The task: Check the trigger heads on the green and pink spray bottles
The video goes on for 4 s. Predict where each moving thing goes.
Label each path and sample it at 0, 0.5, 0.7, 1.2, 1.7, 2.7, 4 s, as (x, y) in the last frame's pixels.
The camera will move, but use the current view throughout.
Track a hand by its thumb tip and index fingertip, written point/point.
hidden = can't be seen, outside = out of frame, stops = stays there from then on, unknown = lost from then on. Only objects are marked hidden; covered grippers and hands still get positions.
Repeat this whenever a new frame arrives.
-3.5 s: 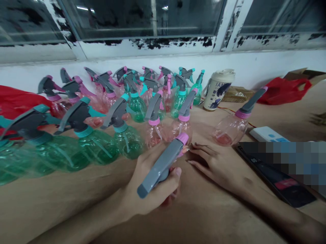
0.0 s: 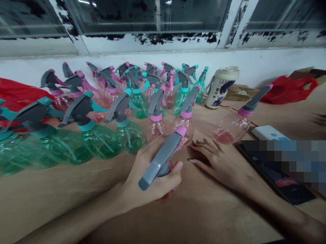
pink spray bottle with grey trigger head: (165, 171) (165, 171) (164, 171) (164, 173) (181, 181) (220, 140) (209, 123)
right hand: (194, 160)/(192, 147) (193, 161)/(192, 148) (193, 161)/(192, 148) (193, 160)/(192, 148) (190, 217)/(183, 168) (216, 154)/(223, 133) (249, 123)/(255, 114)

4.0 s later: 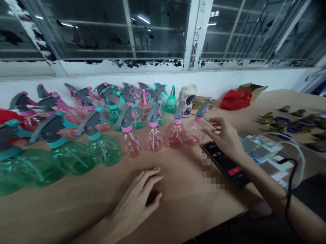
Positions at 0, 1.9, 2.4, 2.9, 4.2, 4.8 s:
pink spray bottle with grey trigger head: (196, 127) (118, 189) (114, 183) hidden (111, 183) (114, 182)
left hand: (156, 193)/(163, 179) (118, 175)/(120, 159) (115, 173)/(117, 171) unknown
right hand: (202, 129)/(208, 121) (108, 230)/(118, 175) (152, 178)/(150, 170) (152, 179)/(149, 166) (154, 182)/(150, 168) (155, 182)/(151, 167)

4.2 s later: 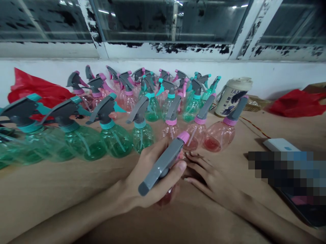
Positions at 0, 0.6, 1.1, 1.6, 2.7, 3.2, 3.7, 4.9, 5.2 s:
left hand: (181, 160)/(179, 165) (173, 166)/(181, 156) (171, 168)/(180, 157) (171, 167)/(171, 167) (171, 168)/(177, 163) (171, 170)/(177, 168) (172, 167)/(180, 157) (173, 166)/(181, 163) unknown
right hand: (189, 180)/(184, 163) (190, 180)/(185, 163) (190, 180)/(185, 163) (191, 181)/(185, 163) (191, 180)/(185, 163) (190, 180)/(184, 163) (190, 181)/(184, 163) (190, 180)/(184, 162) (191, 190)/(185, 161)

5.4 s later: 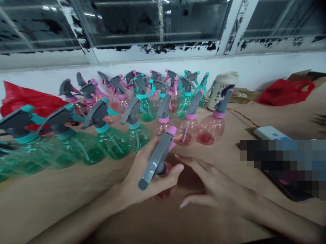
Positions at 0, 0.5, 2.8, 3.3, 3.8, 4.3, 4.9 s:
pink spray bottle with grey trigger head: (161, 171) (178, 174) hidden hidden hidden (238, 125) (238, 125)
green spray bottle with grey trigger head: hidden hidden outside outside outside (109, 192) (164, 174)
left hand: (179, 166)/(177, 142) (198, 180)/(187, 134) outside outside outside (131, 210)/(111, 175) (177, 189)/(153, 166)
right hand: (185, 208)/(176, 160) (171, 212)/(172, 165) unknown

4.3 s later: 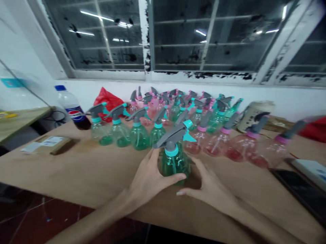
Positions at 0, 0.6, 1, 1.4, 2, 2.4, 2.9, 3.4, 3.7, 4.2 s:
green spray bottle with grey trigger head: (174, 157) (204, 162) (209, 164) (209, 162) (214, 152) (213, 148) (214, 146) (213, 146) (213, 146) (210, 149)
left hand: (182, 175)/(168, 152) (212, 178)/(193, 157) (219, 172)/(203, 154) (226, 158)/(224, 144) (213, 152)/(218, 152) (211, 150)/(215, 148) (212, 151)/(217, 148) unknown
right hand: (181, 190)/(186, 154) (205, 192)/(205, 161) (206, 194)/(205, 156) (206, 195)/(201, 156) (210, 180)/(205, 163) (213, 175)/(208, 160) (213, 176)/(207, 163) stops

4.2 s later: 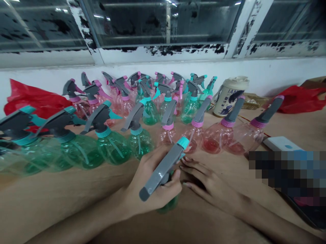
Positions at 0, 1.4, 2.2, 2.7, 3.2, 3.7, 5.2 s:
left hand: (174, 172)/(179, 167) (173, 172)/(173, 173) (171, 174)/(176, 169) (172, 175)/(178, 172) (173, 172)/(178, 166) (173, 172)/(172, 170) (173, 171)/(174, 170)

